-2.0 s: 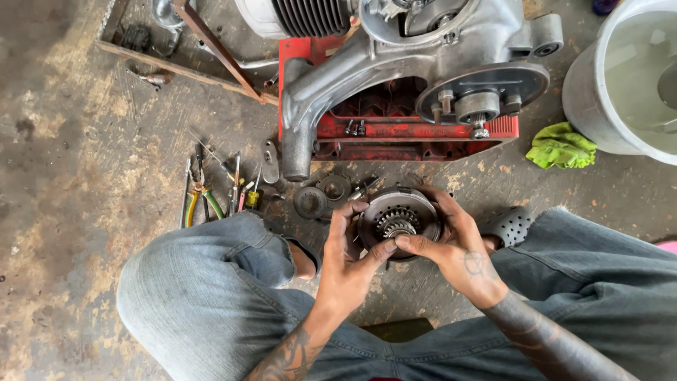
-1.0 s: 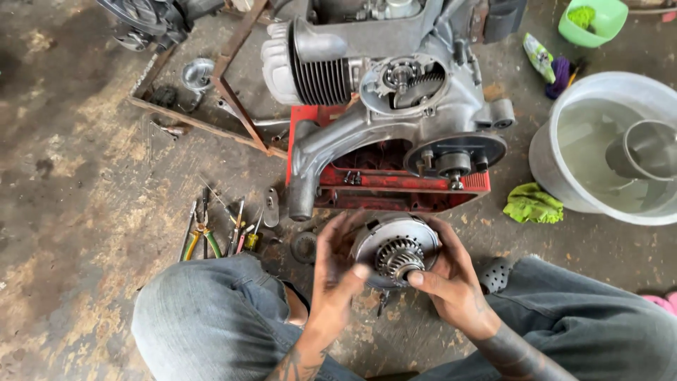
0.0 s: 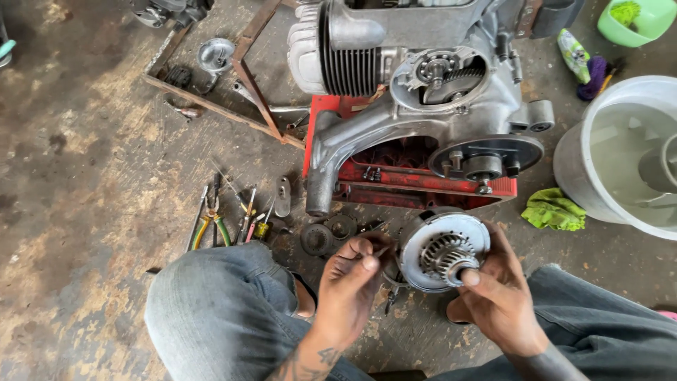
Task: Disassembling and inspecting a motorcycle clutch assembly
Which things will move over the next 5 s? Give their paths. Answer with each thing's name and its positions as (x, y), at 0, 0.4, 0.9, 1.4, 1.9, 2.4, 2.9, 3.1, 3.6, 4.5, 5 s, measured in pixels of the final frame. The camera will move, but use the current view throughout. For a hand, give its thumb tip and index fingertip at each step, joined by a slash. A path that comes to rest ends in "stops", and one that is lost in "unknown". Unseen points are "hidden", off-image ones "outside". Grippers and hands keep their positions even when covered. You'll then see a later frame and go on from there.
clutch basket with springs: (442, 248) (414, 257) (405, 259) (409, 270) (404, 264) (403, 266) (396, 267) (399, 262) (408, 253) (420, 275) (410, 285)
clutch plate with center gear: (446, 253) (414, 262) (405, 266) (411, 280) (407, 272) (405, 271) (398, 270) (400, 266) (408, 262) (419, 285) (414, 297)
left hand: (376, 264)/(371, 259) (415, 299)/(391, 237) (403, 297)/(376, 236) (413, 319)/(393, 251) (414, 299)/(393, 244) (414, 298)/(396, 252) (407, 289)/(389, 244) (403, 291)/(384, 238) (411, 299)/(378, 233) (421, 321)/(407, 240) (417, 335)/(406, 255)
right hand: (466, 280)/(470, 221) (425, 291)/(447, 234) (422, 304)/(443, 222) (428, 317)/(429, 237) (418, 296)/(422, 245) (421, 289)/(416, 240) (416, 288)/(410, 240) (413, 289)/(426, 216) (423, 301)/(431, 225) (435, 329)/(428, 232) (428, 336)/(416, 246)

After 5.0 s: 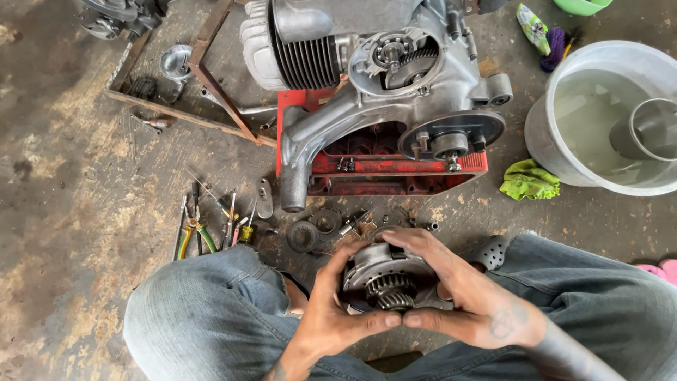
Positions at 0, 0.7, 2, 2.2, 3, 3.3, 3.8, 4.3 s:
clutch basket with springs: (385, 275) (378, 270) (378, 251) (377, 252) (375, 251) (372, 250) (377, 254) (371, 252)
clutch plate with center gear: (390, 287) (382, 279) (396, 264) (397, 266) (394, 262) (389, 264) (397, 268) (388, 265)
left hand: (397, 324)/(379, 246) (389, 305)/(380, 248) (380, 287)/(364, 229) (378, 289)/(362, 234) (382, 284)/(363, 235) (378, 285)/(355, 235) (384, 289)/(362, 242) (375, 285)/(353, 238)
right hand: (407, 323)/(386, 236) (403, 307)/(373, 256) (373, 299)/(383, 211) (371, 296)/(380, 213) (383, 287)/(375, 213) (373, 294)/(377, 210) (380, 292)/(378, 214) (369, 291)/(376, 212)

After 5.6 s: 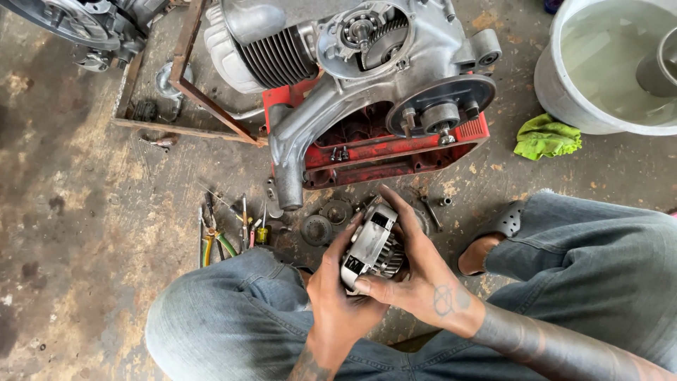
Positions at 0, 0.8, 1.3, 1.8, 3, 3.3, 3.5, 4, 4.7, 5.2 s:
clutch basket with springs: (367, 243) (359, 238) (354, 241) (354, 241) (366, 251) (379, 265) (378, 269) (371, 267) (315, 250) (333, 250)
clutch plate with center gear: (388, 254) (378, 247) (372, 249) (372, 248) (374, 255) (386, 266) (381, 268) (372, 266) (316, 249) (334, 250)
thin metal retaining ring: hidden hidden hidden hidden (395, 234) (391, 245) (392, 250) (401, 251) (456, 206) (442, 218)
left hand: (383, 268)/(349, 226) (382, 266)/(344, 222) (378, 264)/(340, 223) (379, 268)/(340, 228) (389, 271)/(357, 238) (395, 282)/(371, 249) (395, 281)/(369, 253) (389, 274)/(363, 249) (311, 258)/(296, 235) (331, 263)/(318, 234)
right hand: (361, 289)/(381, 192) (360, 288)/(375, 193) (356, 285)/(362, 195) (358, 288)/(366, 196) (379, 261)/(398, 186) (391, 233)/(390, 222) (403, 224)/(398, 227) (427, 222)/(417, 220) (478, 205)/(472, 204) (452, 210)/(457, 200)

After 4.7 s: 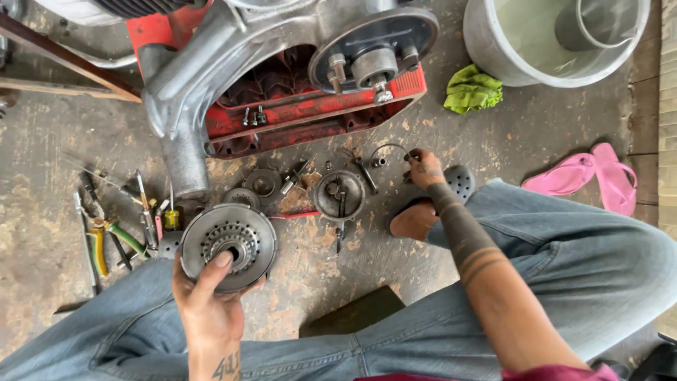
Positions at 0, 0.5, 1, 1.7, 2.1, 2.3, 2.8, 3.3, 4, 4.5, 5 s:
clutch basket with springs: (228, 248) (252, 243) (301, 240) (322, 218) (292, 195) (286, 198) (306, 235) (299, 250) (276, 241) (261, 262) (268, 269)
clutch plate with center gear: (230, 247) (253, 243) (304, 241) (330, 218) (311, 182) (312, 184) (329, 214) (315, 238) (294, 231) (290, 250) (296, 257)
thin metal retaining ring: (390, 165) (377, 180) (377, 180) (377, 180) (377, 180) (377, 180) (377, 180) hidden hidden hidden hidden
left hand: (222, 261)/(202, 231) (249, 261)/(232, 225) (321, 275)/(281, 205) (313, 237)/(296, 176) (220, 270)/(259, 178) (263, 272)/(270, 184) (295, 336)/(265, 170) (240, 268)/(287, 189) (232, 247)/(275, 186) (235, 309)/(240, 184) (234, 324)/(245, 188)
right hand: (411, 160)/(406, 159) (388, 167)/(391, 155) (390, 217)/(352, 148) (321, 261)/(321, 194) (323, 218)/(307, 132) (331, 232)/(306, 137) (358, 232)/(315, 149) (324, 304)/(302, 216) (304, 283)/(286, 215) (313, 280)/(293, 208) (325, 276)/(303, 214)

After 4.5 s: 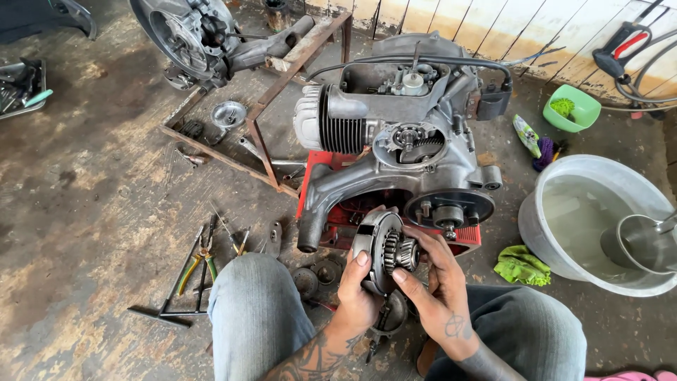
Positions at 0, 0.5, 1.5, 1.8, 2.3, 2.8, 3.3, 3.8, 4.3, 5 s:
clutch basket with springs: (376, 251) (378, 255) (399, 263) (401, 264) (401, 267) (402, 268) (401, 267) (401, 267) (396, 262) (381, 257)
clutch plate with center gear: (394, 251) (396, 255) (407, 261) (413, 263) (418, 265) (424, 268) (430, 270) (431, 270) (429, 264) (465, 264)
perforated clutch hub plate with brass bushing: hidden hidden hidden hidden hidden hidden hidden (404, 267) (401, 263) (385, 256)
left hand: (363, 258)/(382, 211) (363, 262)/(385, 212) (365, 242)/(403, 232) (367, 245)/(405, 233) (366, 244)/(407, 235) (367, 243)/(412, 237) (373, 250)/(408, 238) (372, 252)/(408, 240) (380, 253)/(406, 240) (354, 237)/(396, 227)
right hand: (395, 277)/(403, 232) (402, 280)/(408, 237) (407, 278)/(424, 245) (413, 282)/(429, 248) (418, 284)/(435, 250) (423, 289)/(440, 252) (427, 290)/(448, 255) (428, 288)/(450, 253) (435, 283)/(451, 244) (486, 278)/(482, 246)

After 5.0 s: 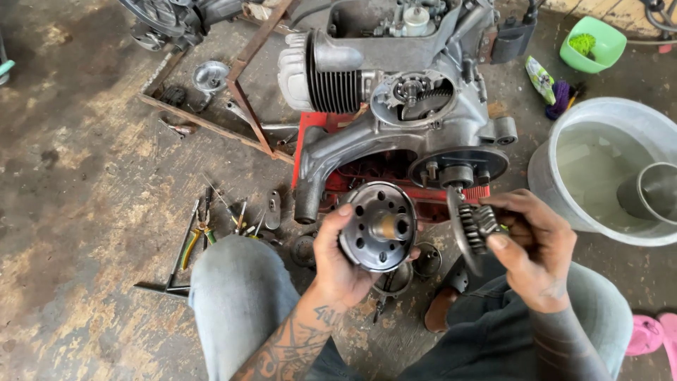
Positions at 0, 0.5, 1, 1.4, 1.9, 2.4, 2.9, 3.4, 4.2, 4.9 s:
clutch basket with springs: (377, 226) (308, 218) (260, 201) (230, 202) (253, 215) (293, 232) (293, 236) (290, 234) (210, 213) (230, 201)
clutch plate with center gear: (469, 228) (441, 263) (389, 241) (328, 227) (318, 224) (318, 224) (318, 224) (318, 224) (318, 224) hidden
perforated clutch hub plate with brass bushing: (381, 225) (310, 219) (261, 202) (233, 202) (255, 213) (292, 227) (282, 227) (304, 212) (328, 226) (320, 223)
left hand: (346, 208)/(391, 191) (273, 203)/(321, 184) (220, 192)/(270, 169) (189, 194)/(229, 171) (221, 209)/(261, 186) (276, 227)/(302, 226) (268, 225)/(300, 217) (255, 224)/(298, 209) (159, 208)/(219, 173) (185, 191)/(241, 165)
right hand: (491, 241)/(487, 206) (447, 277)/(452, 254) (386, 251)/(391, 231) (325, 237)/(329, 218) (329, 239)/(334, 235) (294, 243)/(294, 216) (290, 242)/(293, 219) (321, 222)/(322, 200) (330, 229)/(332, 219) (331, 232)/(336, 225)

